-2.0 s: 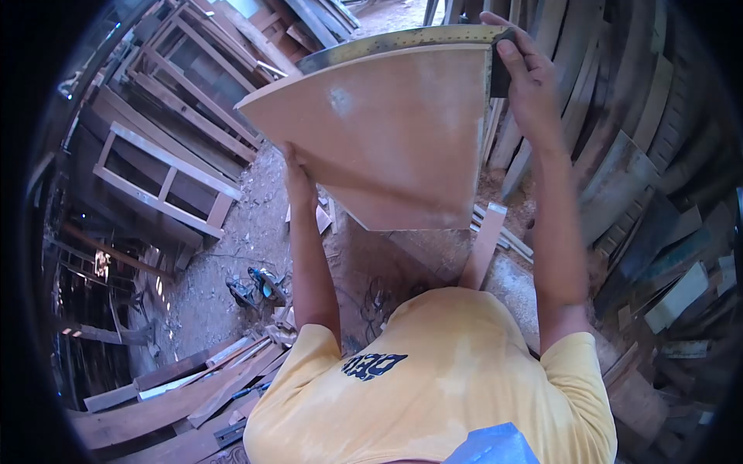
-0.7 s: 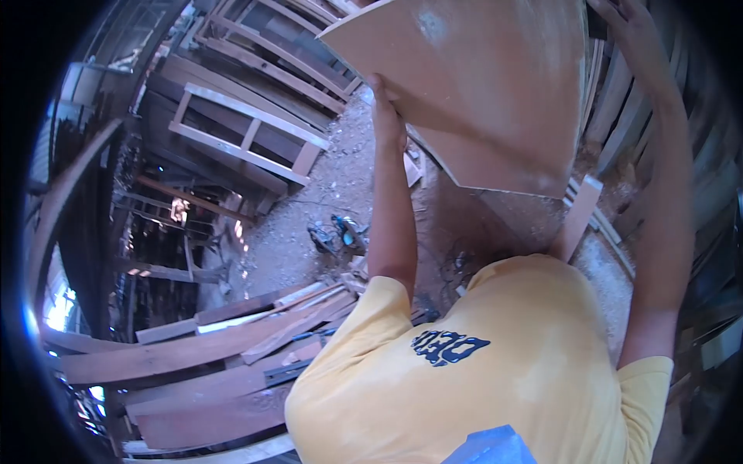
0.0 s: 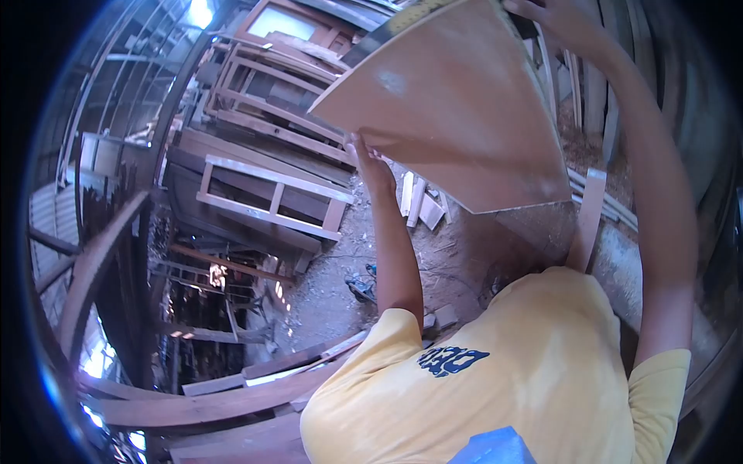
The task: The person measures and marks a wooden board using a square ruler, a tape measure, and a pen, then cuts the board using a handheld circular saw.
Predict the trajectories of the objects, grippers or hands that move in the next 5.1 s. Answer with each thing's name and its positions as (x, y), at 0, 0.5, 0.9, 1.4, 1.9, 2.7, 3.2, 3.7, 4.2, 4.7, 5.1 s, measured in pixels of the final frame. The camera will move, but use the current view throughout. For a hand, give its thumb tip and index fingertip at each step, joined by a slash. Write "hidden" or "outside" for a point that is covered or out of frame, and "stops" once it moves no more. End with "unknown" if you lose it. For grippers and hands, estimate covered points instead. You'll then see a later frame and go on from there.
rectangular plywood board: (459, 110) (425, 117) (366, 121) (361, 121) (366, 116) (453, 107) (435, 109) (498, 105) (448, 91) (515, 191) (546, 218)
metal square ruler with black handle: (412, 15) outside (303, 22) (337, 67) (352, 68) (349, 68) (353, 60) (335, 77) (319, 112) (409, 194) (456, 233)
left hand: (354, 135)/(351, 126) (352, 93)/(320, 78) (325, 61)/(290, 61) (311, 112)/(326, 108) (322, 111)/(334, 112) (321, 110)/(334, 108) (322, 108)/(331, 103) (320, 128)/(327, 122) (333, 133)/(347, 123) (424, 218)/(437, 210) (451, 236)/(464, 229)
right hand: outside outside (300, 64)/(310, 39) (392, 69)/(378, 46) (393, 48)/(393, 23) outside outside (582, 103)/(585, 87) (514, 120)/(531, 104) (527, 146)/(551, 133) (562, 190)/(579, 164)

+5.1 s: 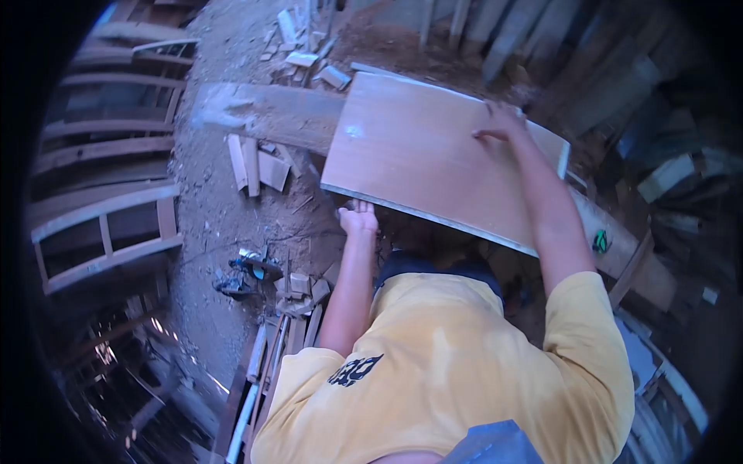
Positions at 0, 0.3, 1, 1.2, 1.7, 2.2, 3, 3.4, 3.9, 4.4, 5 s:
metal square ruler with black handle: (345, 206) (304, 187) (597, 237) (591, 237) stops
green and black tape measure: (600, 241) (600, 241) (610, 257) (608, 276) (546, 254) (564, 223) (560, 218) (556, 218) stops
left hand: (336, 210)/(351, 197) (314, 206)/(320, 203) (577, 266)/(579, 262) (569, 262)/(571, 258) (529, 246)/(527, 243) (326, 156)/(329, 159) (329, 143)/(325, 144) (334, 144)/(327, 143) (351, 148)/(323, 140) (384, 158)/(346, 118) (487, 196)/(486, 138)
right hand: (476, 134)/(490, 102) (514, 165)/(532, 145) (604, 252)/(614, 251) (612, 275)/(617, 273) (542, 256)/(544, 243) (559, 225)/(558, 218) (556, 218)/(557, 211) (550, 217)/(552, 209) (660, 281)/(668, 249) (634, 388)/(648, 358) (613, 312)/(622, 288)

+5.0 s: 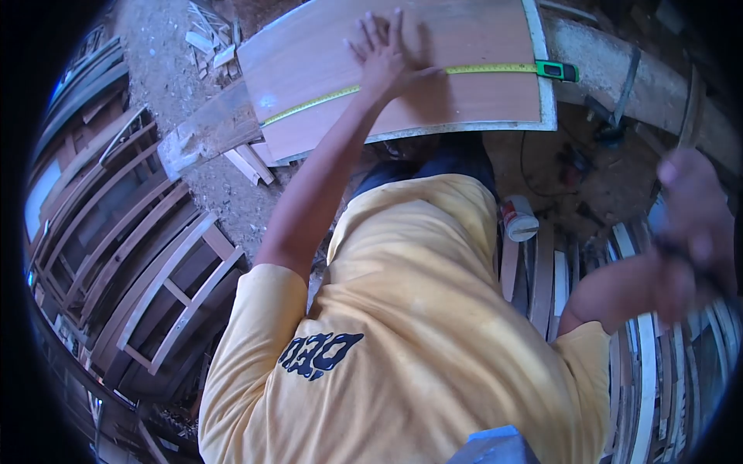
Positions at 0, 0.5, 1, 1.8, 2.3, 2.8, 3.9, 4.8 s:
black pen: (691, 264) (558, 115) (542, 106) (542, 107) (541, 105) (542, 103) (544, 103) (565, 102)
left hand: (444, 77)/(394, 12) (487, 68)/outside unknown
right hand: (668, 294)/(691, 234) (534, 94)/(536, 92) (518, 83)/(523, 84) (519, 81)/(523, 81) (521, 81)/(523, 81) (520, 81)/(522, 80) (523, 81)/(525, 80) (534, 82)/(534, 78)

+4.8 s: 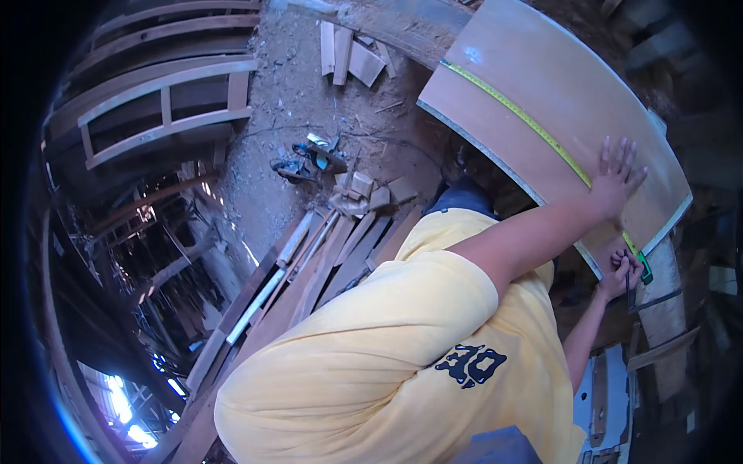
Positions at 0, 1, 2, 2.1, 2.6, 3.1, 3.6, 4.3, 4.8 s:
black pen: (628, 285) (621, 275) stops
left hand: (627, 202)/(647, 164) (619, 230)/(647, 168) unknown

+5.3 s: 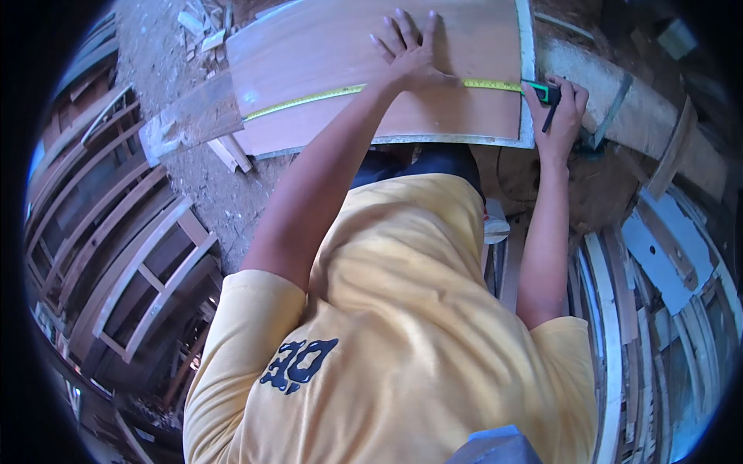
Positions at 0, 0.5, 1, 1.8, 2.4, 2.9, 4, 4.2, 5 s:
metal square ruler with black handle: (611, 114) (611, 114) (611, 114) (611, 114) (611, 114) (538, 111) (485, 98) stops
green and black tape measure: (540, 93) (537, 90) (536, 93) (605, 101) (624, 114) stops
black pen: (551, 110) (552, 96) (548, 96) (611, 114) (579, 148) (546, 180) (504, 180) (504, 180) (520, 190)
left hand: (463, 81)/(427, 12) (354, 109)/(317, 101) (373, 99)/(370, 94) (526, 85)/(525, 83) (410, 110)/(413, 101) (417, 129)/(416, 105) (450, 151)/(483, 125) unknown
right hand: (526, 85)/(549, 76) (526, 89)/(546, 75) (527, 97)/(541, 78) (592, 97)/(607, 88) (590, 140)/(580, 138) (535, 153)/(528, 156) (492, 153)/(486, 156) (490, 153)/(484, 154) (511, 171)/(507, 162)

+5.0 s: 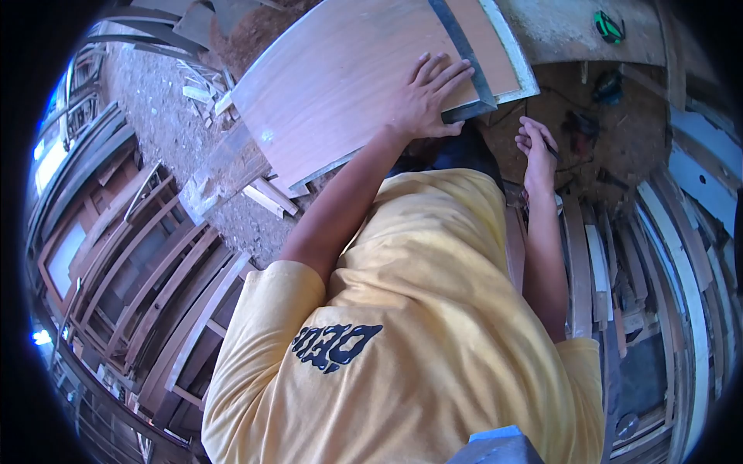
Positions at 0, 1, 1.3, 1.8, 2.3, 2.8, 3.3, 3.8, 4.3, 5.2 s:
metal square ruler with black handle: (468, 58) (464, 41) (463, 33) (463, 23) (467, 23) (458, 23) (457, 18) (456, 17) (417, 16) (426, 12)
black pen: (546, 142) (565, 131) (562, 128) (508, 132) (503, 133) (503, 135) (502, 134) (502, 128) (560, 136) (554, 111)
left hand: (461, 122)/(472, 69) (478, 86)/(458, 32) stops
right hand: (528, 125)/(522, 119) (550, 105)/(541, 96) (548, 101)/(540, 94) (474, 116)/(475, 121) (476, 108)/(472, 118) (477, 108)/(471, 117) (477, 107)/(470, 115) (474, 108)/(470, 115) (548, 113)/(542, 106) (543, 84)/(539, 80)

